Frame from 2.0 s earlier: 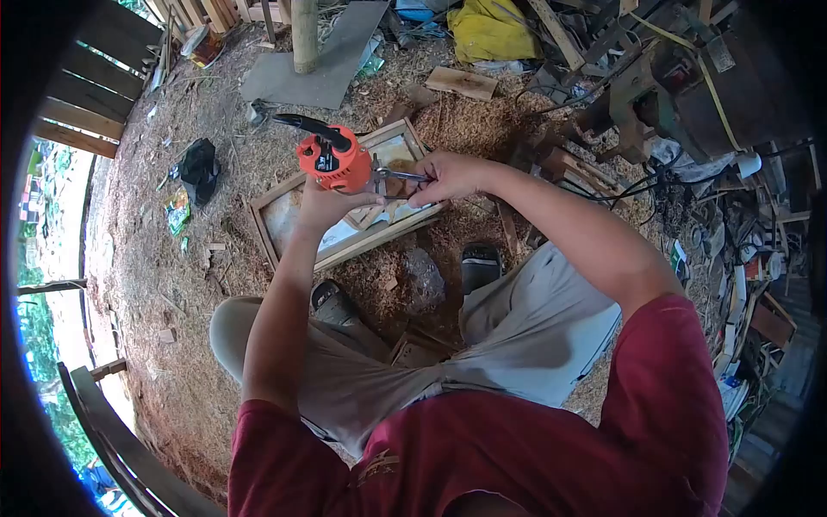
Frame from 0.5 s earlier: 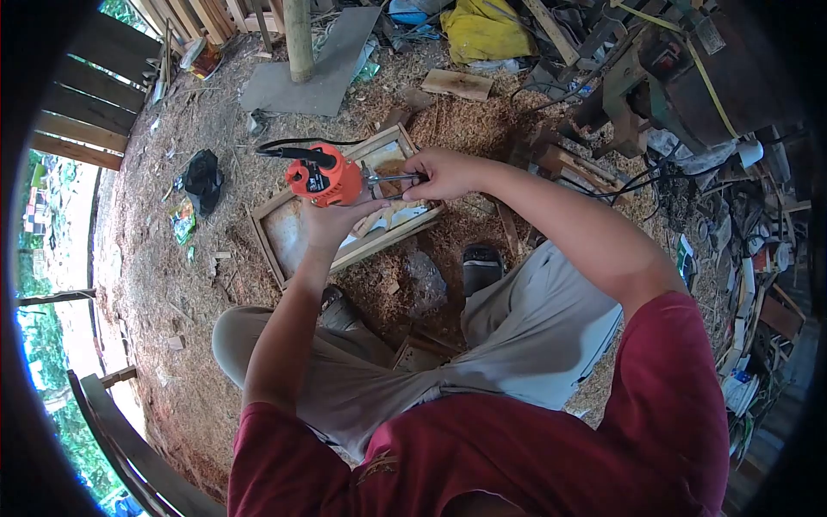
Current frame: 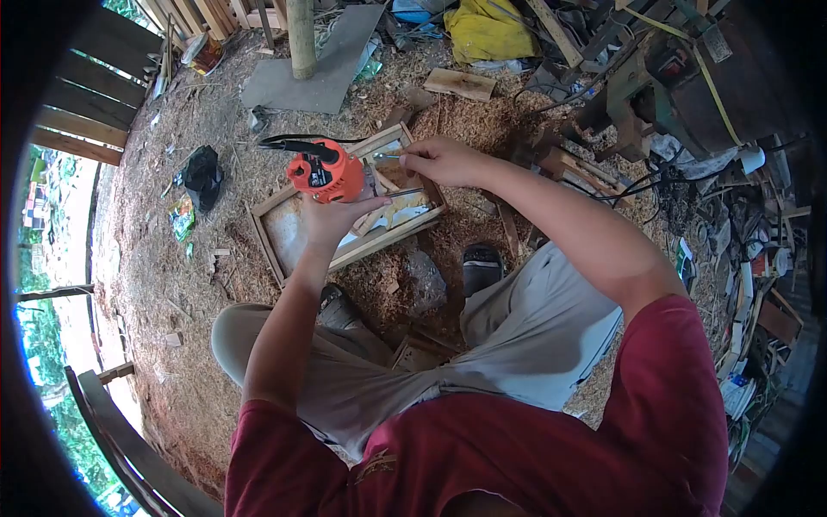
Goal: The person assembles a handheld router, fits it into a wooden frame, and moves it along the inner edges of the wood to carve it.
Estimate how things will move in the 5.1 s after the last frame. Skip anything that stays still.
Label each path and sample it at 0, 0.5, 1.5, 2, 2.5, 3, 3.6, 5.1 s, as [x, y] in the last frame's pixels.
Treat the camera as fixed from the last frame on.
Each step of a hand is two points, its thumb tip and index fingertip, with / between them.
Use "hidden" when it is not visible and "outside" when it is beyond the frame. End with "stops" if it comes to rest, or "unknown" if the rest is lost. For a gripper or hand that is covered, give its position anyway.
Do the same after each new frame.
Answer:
right hand: [402, 165]/[404, 168] [399, 166]/[400, 167] [386, 170]/[382, 171] [386, 166]/[393, 163] [391, 171]/[390, 165] [397, 165]/[392, 163] [404, 172]/[399, 168] [420, 172]/[395, 158]

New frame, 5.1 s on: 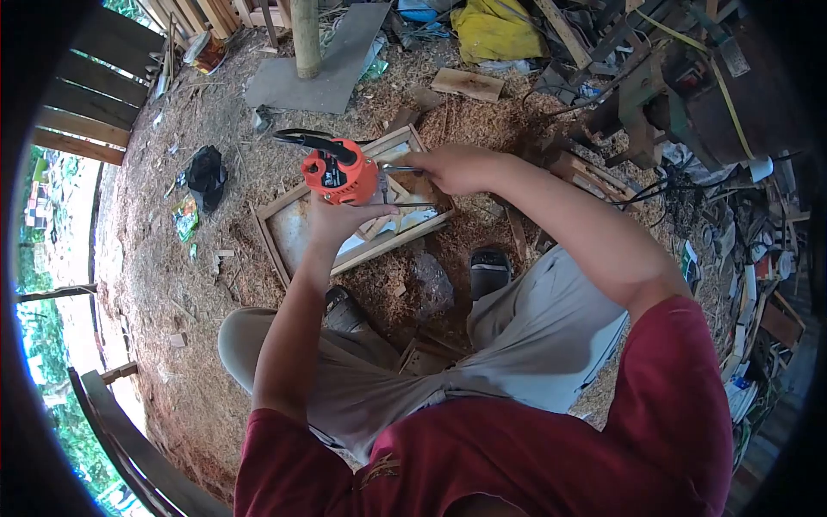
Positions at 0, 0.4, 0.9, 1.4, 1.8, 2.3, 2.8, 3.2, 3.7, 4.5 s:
right hand: [430, 176]/[404, 162] [424, 188]/[400, 174] [420, 180]/[399, 167] [420, 180]/[404, 167] [434, 178]/[415, 162] [422, 181]/[403, 169] [413, 187]/[395, 170] [408, 180]/[395, 166] [417, 166]/[411, 160] [417, 170]/[409, 167]

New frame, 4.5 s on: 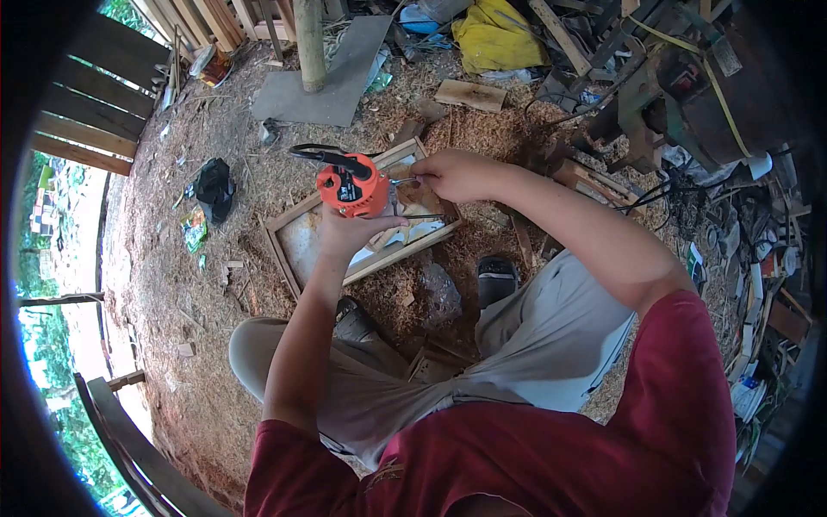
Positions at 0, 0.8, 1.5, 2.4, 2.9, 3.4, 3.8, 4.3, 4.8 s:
silver wrench: [411, 180] [406, 183] [409, 183] [406, 182] hidden hidden hidden [407, 178] [432, 185]
right hand: [424, 182]/[416, 179] [424, 198]/[420, 190] [430, 213]/[431, 195] [439, 210]/[424, 187] [439, 214]/[427, 187] [439, 213]/[432, 190] [440, 209]/[428, 190] [438, 221]/[437, 184] [420, 209]/[430, 213]

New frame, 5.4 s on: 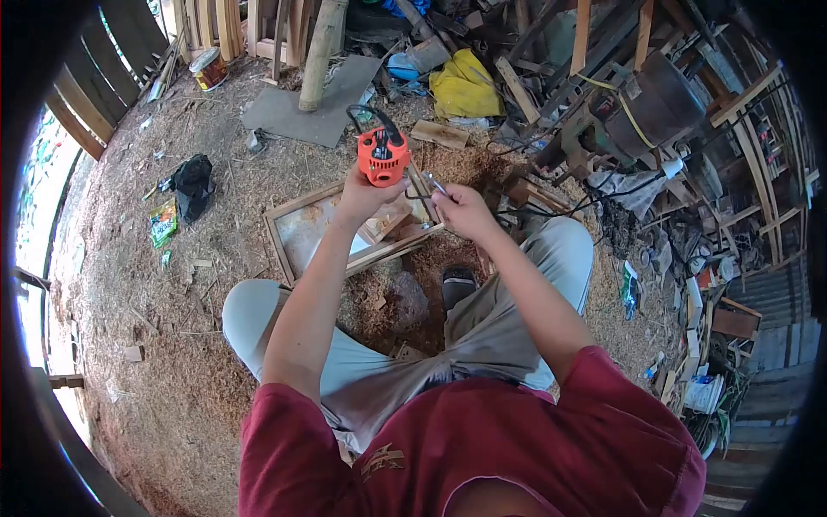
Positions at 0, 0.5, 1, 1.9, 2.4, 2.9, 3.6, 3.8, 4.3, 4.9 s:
orange handheld router: [384, 159] [313, 137] [273, 187] [361, 215] [381, 224] [435, 196] [467, 151] [472, 146] [496, 146] [481, 161]
silver wrench: [439, 187] [414, 238] [336, 239] hidden hidden hidden [331, 233] stops
small wooden box frame: [386, 215] [386, 215] [386, 215] [386, 215] [386, 215] [386, 215] [383, 208] [386, 203] [419, 207] [422, 215]
left hand: [406, 183]/[394, 165] [324, 123]/[321, 121] [249, 162]/[281, 169] [342, 201]/[360, 203] [366, 221]/[371, 211] [350, 203]/[337, 196] [384, 240]/[344, 197] [400, 224]/[360, 184] [434, 233]/[404, 174] [434, 240]/[401, 177]
right hand: [433, 198]/[434, 206] [423, 240]/[419, 251] [342, 247]/[334, 237] [374, 222]/[381, 215] [394, 224]/[387, 222] [441, 177]/[422, 189] [460, 143]/[449, 138] [471, 137]/[459, 133] [486, 144]/[484, 128] [456, 174]/[467, 138]

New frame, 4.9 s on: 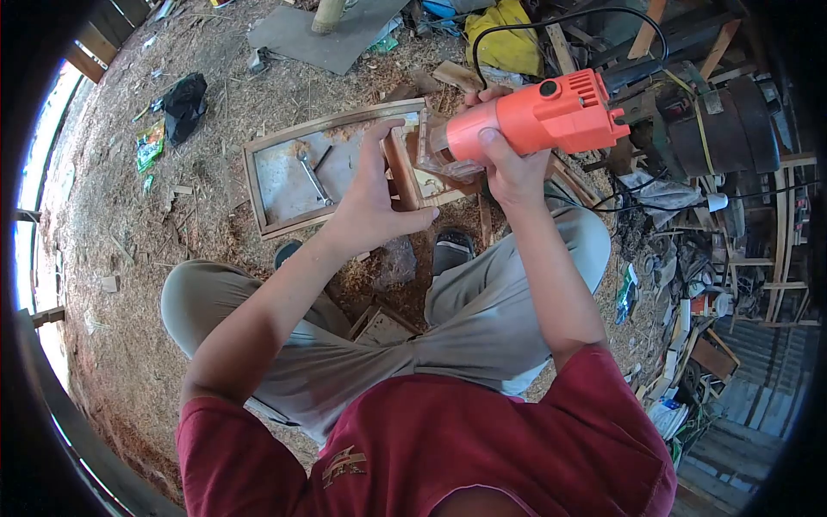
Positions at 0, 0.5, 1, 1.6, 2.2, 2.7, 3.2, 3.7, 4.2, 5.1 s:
small wooden box frame: [426, 168] [426, 171] [434, 173] [434, 175] [424, 174] [438, 181] [436, 182] [444, 184] [437, 174] [403, 153]
left hand: [432, 214]/[405, 123] [429, 214]/[399, 129] [435, 217]/[404, 130] [429, 217]/[401, 131] [424, 222]/[394, 129] [434, 227]/[409, 136] [429, 225]/[403, 133] [433, 229]/[415, 135] [429, 220]/[406, 127] [365, 178]/[335, 130]
right hand: [479, 134]/[504, 91] [469, 147]/[498, 96] [469, 156]/[496, 95] [482, 139]/[490, 92] [483, 146]/[498, 93] [474, 152]/[503, 98] [468, 165]/[494, 106] [475, 160]/[499, 104] [475, 149]/[500, 97] [471, 138]/[486, 108]

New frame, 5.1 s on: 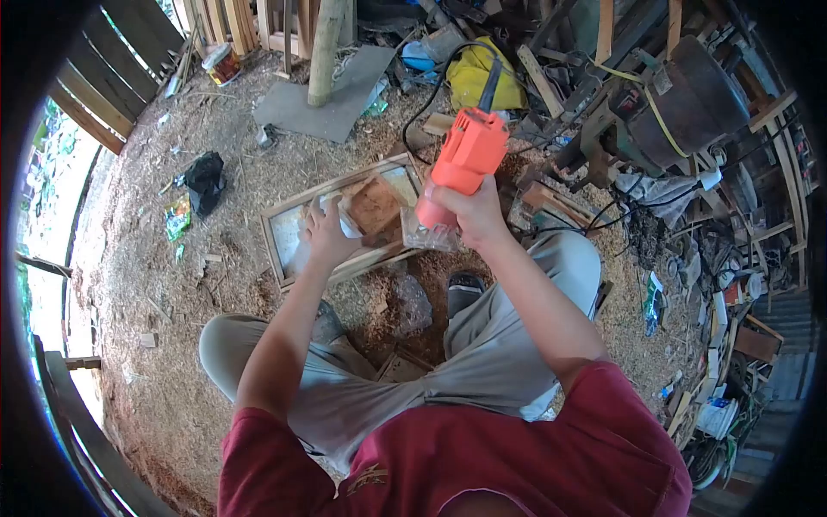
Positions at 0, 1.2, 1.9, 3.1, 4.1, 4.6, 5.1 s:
orange handheld router: [459, 174] [375, 253] [367, 255] [359, 255] [361, 258] [369, 263] [368, 278]
left hand: [365, 237]/[333, 199] [352, 263]/[349, 221] [344, 233]/[314, 181] [358, 222]/[325, 191] [370, 237]/[334, 195] [367, 227]/[345, 184] [366, 230]/[346, 188]
right hand: [431, 192]/[441, 162] [379, 286]/[370, 239] [374, 291]/[365, 243] [364, 289]/[361, 230] [365, 289]/[357, 233] [368, 291]/[358, 255] [379, 312]/[353, 283]

